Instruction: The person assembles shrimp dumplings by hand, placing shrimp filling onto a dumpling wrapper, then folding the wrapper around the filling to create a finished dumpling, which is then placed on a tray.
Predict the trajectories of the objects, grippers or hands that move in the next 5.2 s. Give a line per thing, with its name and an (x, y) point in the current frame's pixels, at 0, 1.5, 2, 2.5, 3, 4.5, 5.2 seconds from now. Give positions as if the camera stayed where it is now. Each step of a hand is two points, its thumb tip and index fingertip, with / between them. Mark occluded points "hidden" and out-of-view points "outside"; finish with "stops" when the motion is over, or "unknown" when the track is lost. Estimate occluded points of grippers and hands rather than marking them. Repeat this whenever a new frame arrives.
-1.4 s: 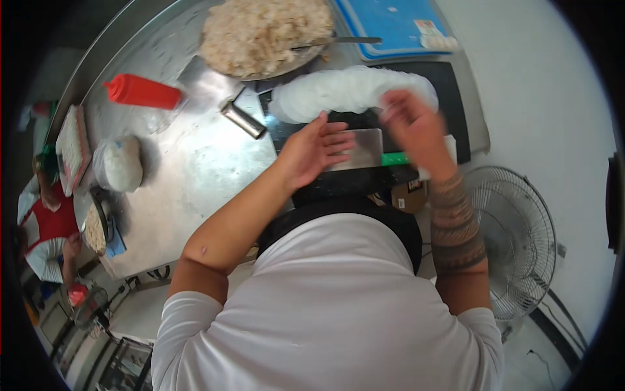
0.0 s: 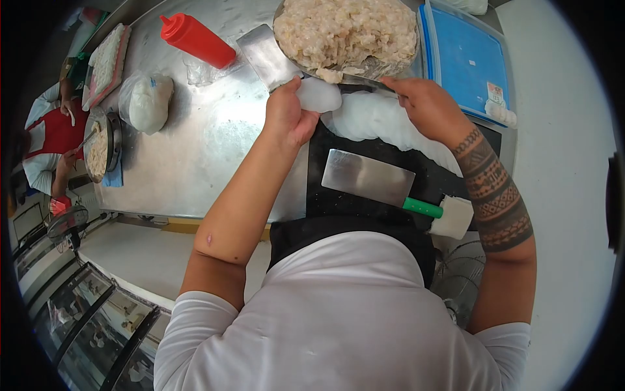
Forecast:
metal filling spatula: (365, 82) (364, 125) (407, 73) (415, 82) stops
white dumpling wrapper: (318, 96) (307, 122) (299, 111) (335, 120) (360, 212) (390, 270) (406, 263)
left hand: (297, 77)/(313, 74) (275, 91)/(322, 91) (258, 87)/(303, 83) (308, 109)/(340, 88) (379, 301)/(383, 155) (435, 324)/(447, 266) (417, 306)/(431, 262)
right hand: (407, 94)/(384, 80) (443, 143)/(401, 124) (445, 87)/(425, 71) (371, 136)/(373, 121) (420, 249)/(437, 221) (445, 275)/(461, 267) (459, 280)/(470, 268)

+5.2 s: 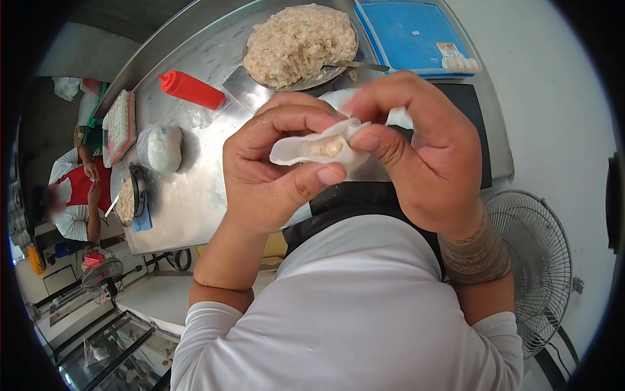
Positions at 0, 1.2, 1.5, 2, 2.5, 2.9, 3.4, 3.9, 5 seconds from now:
white dumpling wrapper: (318, 149) (367, 132) (371, 131) (395, 122) (416, 97) (433, 50) (444, 64) stops
left hand: (346, 185)/(322, 128) (352, 151)/(343, 108) (357, 131)/(353, 105) (378, 112)/(382, 98) (411, 86)/(419, 85) (429, 53)/(437, 41) (439, 65)/(458, 52) (431, 55)/(452, 31) (350, 171)/(352, 157)
right hand: (356, 133)/(361, 119) (388, 118)/(390, 110) (387, 123)/(387, 108) (411, 111)/(411, 103) (431, 137)/(439, 96) (453, 147)/(475, 130) (454, 147)/(470, 130) (456, 144)/(465, 132) (477, 116)/(479, 111)

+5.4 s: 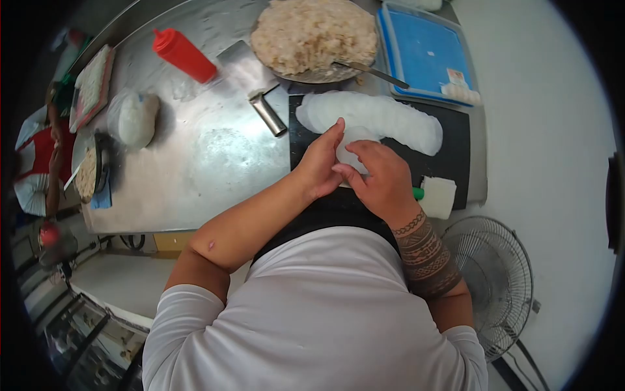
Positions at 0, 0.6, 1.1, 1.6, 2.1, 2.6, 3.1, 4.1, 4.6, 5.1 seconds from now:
metal filling spatula: (372, 71) (353, 43) (350, 60) (355, 72) (356, 99) (335, 100) (353, 60) (355, 63) (381, 73) (381, 73)
white dumpling wrapper: (355, 149) (230, 96) (269, 87) (310, 102) (306, 101) (299, 97) (299, 100) (298, 94) (329, 102) (342, 179)
left hand: (343, 123)/(361, 130) (233, 97)/(233, 86) (264, 79)/(268, 81) (297, 84)/(309, 88) (281, 81)/(305, 81) (270, 77)/(303, 75) (280, 81)/(297, 83) (267, 73)/(299, 73) (348, 150)/(339, 88) (367, 219)/(340, 112)
right hand: (351, 159)/(352, 144) (379, 59)/(374, 54) (376, 62)/(362, 57) (383, 70)/(363, 64) (402, 110)/(370, 93) (376, 115)/(351, 97) (380, 65)/(365, 58) (371, 71)/(361, 63) (362, 107)/(362, 93) (401, 202)/(403, 176)

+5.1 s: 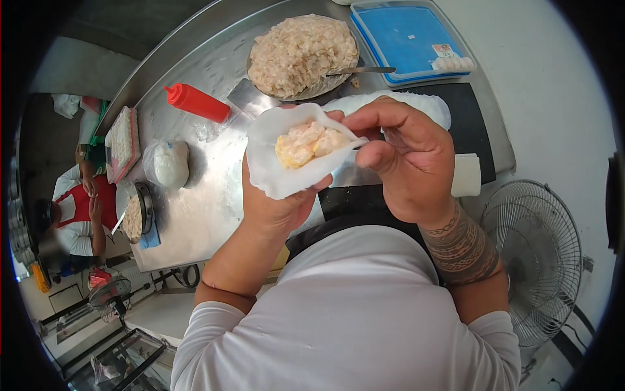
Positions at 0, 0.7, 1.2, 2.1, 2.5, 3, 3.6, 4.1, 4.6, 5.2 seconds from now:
white dumpling wrapper: (298, 150) (283, 172) (300, 170) (387, 173) (428, 171) (450, 159) (451, 123) (423, 85) (429, 62) (435, 66)
left hand: (325, 175)/(293, 105) (302, 210)/(300, 156) (316, 210)/(313, 158) (391, 201)/(387, 157) (425, 191)/(414, 153) (446, 165)/(438, 137) (443, 122)/(444, 101) (432, 94)/(431, 75) (423, 62)/(433, 56) (429, 65)/(452, 52)
right hand: (351, 154)/(352, 134) (321, 180)/(326, 168) (333, 173)/(340, 166) (417, 172)/(418, 163) (449, 171)/(450, 161) (468, 150)/(466, 144) (464, 123)/(468, 115) (461, 133)/(479, 110) (463, 143)/(478, 126) (462, 144)/(471, 131)

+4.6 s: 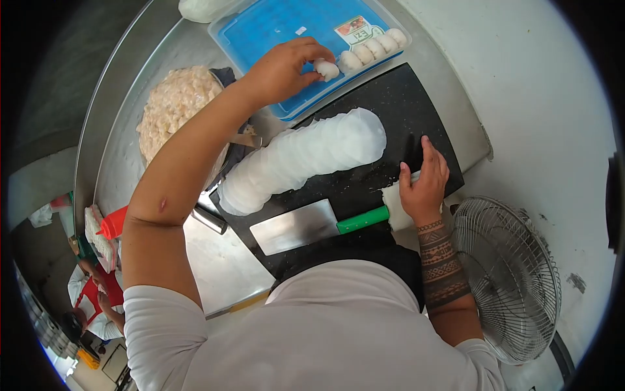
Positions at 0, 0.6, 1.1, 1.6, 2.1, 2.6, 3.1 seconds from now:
metal filling spatula: (242, 140) (242, 140) (242, 140) (242, 140) (242, 140) (192, 144) (219, 140)
white dumpling wrapper: (327, 69) (340, 68) (333, 70) stops
white dumpling wrapper: hidden hidden (354, 141) (374, 130) (253, 265) (187, 247) (205, 227)
left hand: (317, 74)/(330, 58) (333, 69)/(364, 33) (278, 182)/(259, 114) (280, 263)/(270, 237) (237, 238)/(258, 230) (175, 241)/(184, 232) (203, 229)/(205, 214)
right hand: (406, 165)/(425, 138) (406, 166)/(417, 143) (333, 146)/(346, 145) (384, 118)/(390, 108) (233, 265)/(229, 249) (202, 160)/(201, 149) (229, 133)/(214, 136)

